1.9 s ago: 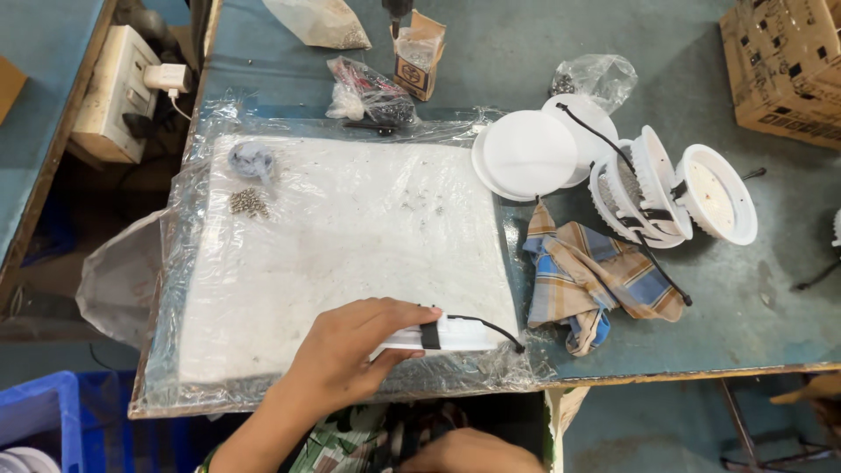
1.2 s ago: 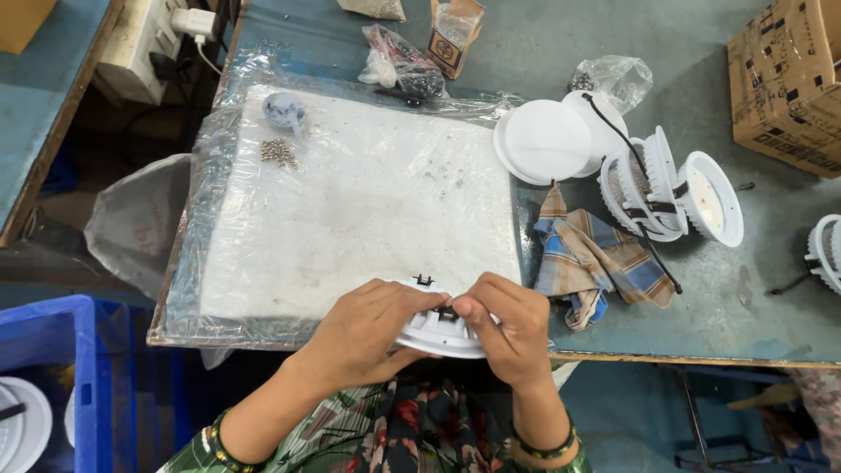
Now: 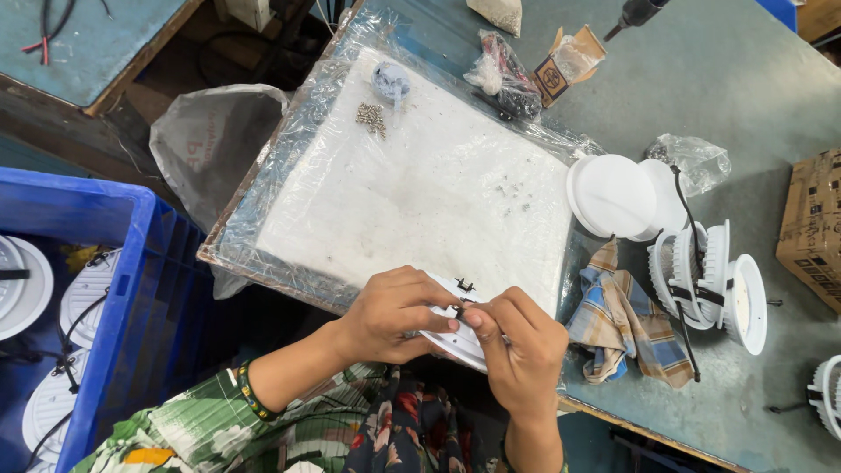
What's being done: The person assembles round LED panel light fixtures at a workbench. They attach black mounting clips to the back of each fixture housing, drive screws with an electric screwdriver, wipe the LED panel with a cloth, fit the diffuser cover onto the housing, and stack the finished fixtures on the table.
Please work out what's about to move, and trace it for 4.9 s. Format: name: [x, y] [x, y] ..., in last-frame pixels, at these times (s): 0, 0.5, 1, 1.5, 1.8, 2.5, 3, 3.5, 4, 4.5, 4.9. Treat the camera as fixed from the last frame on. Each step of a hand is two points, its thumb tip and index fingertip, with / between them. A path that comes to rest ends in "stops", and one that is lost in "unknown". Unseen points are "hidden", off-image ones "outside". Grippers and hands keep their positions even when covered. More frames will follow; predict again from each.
left hand: [451, 342]/[451, 325] [467, 350]/[446, 329] [464, 341]/[450, 332] [463, 346]/[453, 331] [463, 351]/[465, 321] [431, 370]/[493, 321] [421, 380]/[493, 324] [428, 376]/[502, 323] [466, 373]/[518, 317] [483, 372]/[527, 309] [473, 370]/[519, 305]
right hand: [468, 307]/[472, 308] [481, 310]/[484, 311] [488, 313]/[490, 313] [491, 314]/[493, 313] [493, 315]/[495, 316] [492, 309]/[500, 300] [494, 218]/[495, 212] [492, 222]/[493, 219] [520, 375]/[515, 373] [484, 380]/[483, 373] [482, 379]/[487, 371]

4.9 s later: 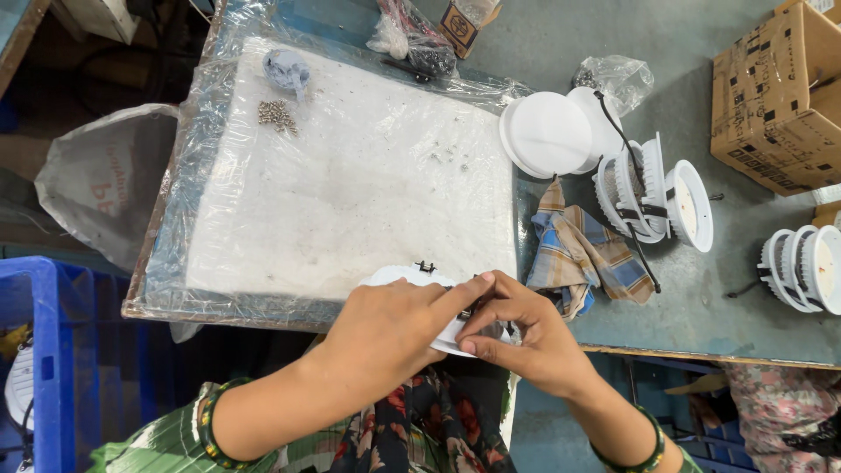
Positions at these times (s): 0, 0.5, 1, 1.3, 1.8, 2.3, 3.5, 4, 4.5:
round white LED fixture with diffuser: [431, 311] [431, 307] [432, 302] [433, 299] [446, 301] [449, 302] [457, 299] [453, 296] [454, 288]
green electric screwdriver: outside outside outside outside outside outside [753, 316] [727, 338] [716, 351]
left hand: [453, 347]/[482, 274] [440, 330]/[489, 264] [447, 324]/[496, 259] [448, 318]/[498, 255] [426, 316]/[488, 259] [431, 313]/[484, 251] [447, 316]/[496, 241] [448, 313]/[496, 240] [452, 306]/[498, 237]
right hand: [465, 353]/[468, 344] [472, 341]/[473, 336] [476, 339]/[477, 330] [473, 335]/[475, 322] [511, 216]/[514, 211] outside outside/[700, 287] outside/[689, 299] outside/[676, 293]

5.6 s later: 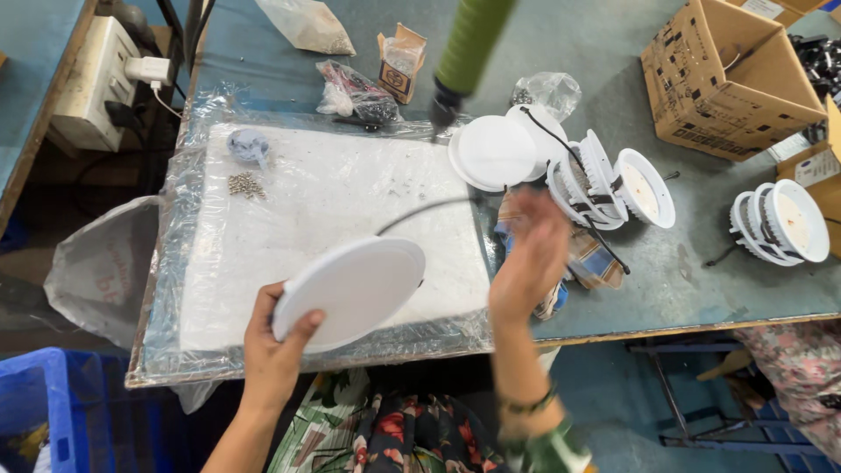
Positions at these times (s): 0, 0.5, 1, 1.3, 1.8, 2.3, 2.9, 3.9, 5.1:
round white LED fixture with diffuser: [351, 293] [395, 276] [375, 284] [391, 281] [391, 279] [398, 305] [369, 309] [365, 326] [362, 321]
left hand: [326, 310]/[310, 284] [287, 300]/[289, 269] [354, 323]/[334, 260] [407, 326]/[383, 252] [402, 299]/[400, 250] [409, 326]/[404, 269] [374, 339]/[377, 280] [361, 370]/[363, 280] [369, 361]/[369, 269]
right hand: [526, 223]/[522, 195] [443, 273]/[448, 242] [404, 293]/[392, 251] [423, 297]/[410, 258] [409, 293]/[410, 243] [412, 291]/[418, 279] [385, 288]/[391, 287] [436, 207]/[429, 201] [434, 224]/[431, 216]

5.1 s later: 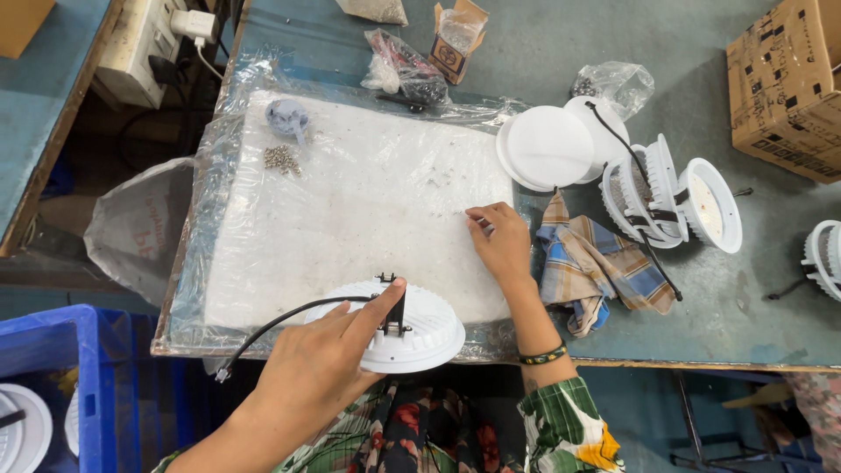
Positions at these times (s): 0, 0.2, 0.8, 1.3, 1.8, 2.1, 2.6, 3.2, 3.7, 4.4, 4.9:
round white LED fixture with diffuser: [386, 327] [389, 326] [412, 323] [405, 323] [405, 322] [409, 321] [403, 314] [391, 303] [395, 307] stops
green electric screwdriver: [536, 15] [536, 15] [536, 15] [536, 15] [536, 15] [536, 15] [536, 15] [536, 15] [536, 15] [697, 218] [678, 271]
left hand: [389, 369]/[399, 274] [394, 368]/[399, 279] [418, 356]/[440, 278] [396, 351]/[430, 274] [393, 351]/[427, 272] [398, 352]/[435, 272] [401, 341]/[427, 264] [397, 328]/[406, 240] [386, 333]/[408, 246] [389, 334]/[410, 240] [406, 340]/[423, 248]
right hand: [469, 221]/[467, 213] [471, 221]/[471, 216] [448, 359]/[444, 353] [444, 354]/[442, 350] [437, 355]/[434, 347] [440, 356]/[437, 345] [432, 344]/[432, 334] [424, 322]/[420, 307] outside [572, 248]/[582, 227] [566, 309]/[567, 290]

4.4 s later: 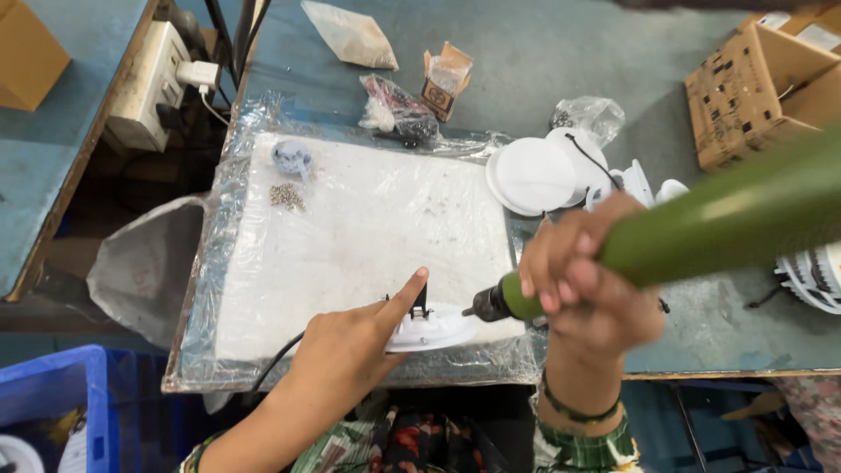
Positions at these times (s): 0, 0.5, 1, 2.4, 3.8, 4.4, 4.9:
round white LED fixture with diffuser: [414, 328] [417, 331] [423, 331] [417, 311] [406, 327] [426, 286] [435, 289]
green electric screwdriver: [683, 234] [670, 283] [653, 284] [619, 325] hidden hidden [544, 76]
left hand: [407, 358]/[423, 266] [423, 363]/[436, 273] [424, 362]/[440, 274] [441, 336]/[447, 251] [369, 328]/[361, 308] [383, 287]/[386, 281] [402, 306]/[391, 278]
right hand: [581, 264]/[587, 246] [580, 319]/[579, 302] [575, 318]/[575, 303] [554, 323]/[561, 308] [482, 363]/[447, 325] [451, 326]/[438, 309] [447, 345]/[440, 326]

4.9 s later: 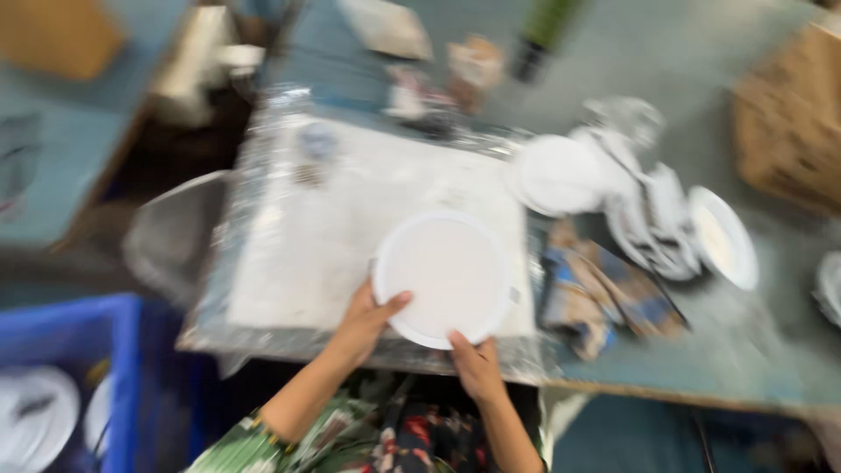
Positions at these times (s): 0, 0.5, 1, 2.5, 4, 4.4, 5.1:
round white LED fixture with diffuser: [443, 279] outside outside hidden hidden hidden hidden
round white housing with exposed LED panel: [721, 238] [721, 238] [721, 238] [721, 238] [711, 234] [747, 203] [408, 322]
left hand: [407, 291]/[401, 264] outside outside [267, 263]/[249, 234] [393, 310]/[394, 290] [408, 310]/[408, 289] [342, 268]/[374, 266]
right hand: [450, 334]/[446, 316] [464, 304]/[463, 287] [449, 282]/[453, 270] [460, 321]/[452, 318] [682, 245]/[701, 248] [712, 266]/[728, 258] [468, 350]/[465, 338]

